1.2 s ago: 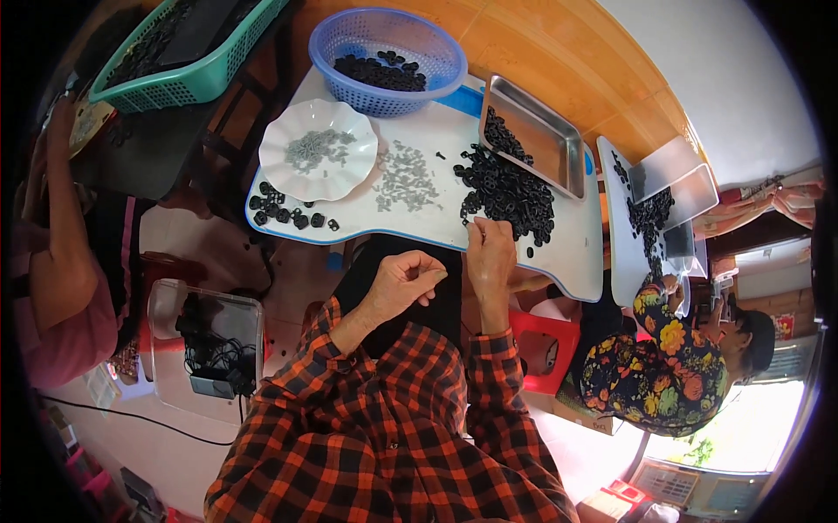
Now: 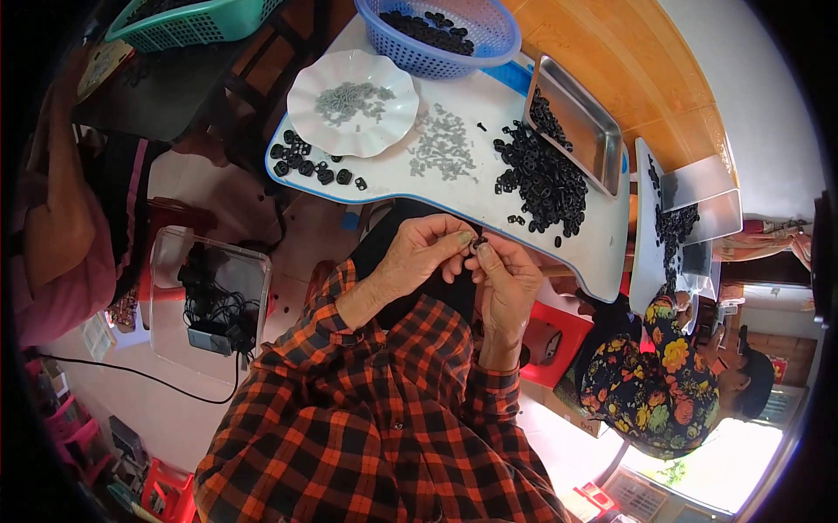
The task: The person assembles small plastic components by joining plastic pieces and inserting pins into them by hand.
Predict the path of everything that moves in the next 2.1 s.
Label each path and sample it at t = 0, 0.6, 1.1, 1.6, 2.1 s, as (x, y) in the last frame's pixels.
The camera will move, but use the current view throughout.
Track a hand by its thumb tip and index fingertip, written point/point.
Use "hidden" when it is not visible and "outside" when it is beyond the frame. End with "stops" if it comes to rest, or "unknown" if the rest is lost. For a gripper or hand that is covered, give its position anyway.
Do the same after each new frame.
left hand: (464, 235)/(473, 239) (465, 237)/(473, 242) (465, 239)/(466, 248) (475, 248)/(481, 254) (472, 243)/(465, 253)
right hand: (485, 248)/(485, 238) (485, 249)/(486, 238) (479, 254)/(484, 245) (490, 263)/(492, 254) (485, 264)/(491, 254)

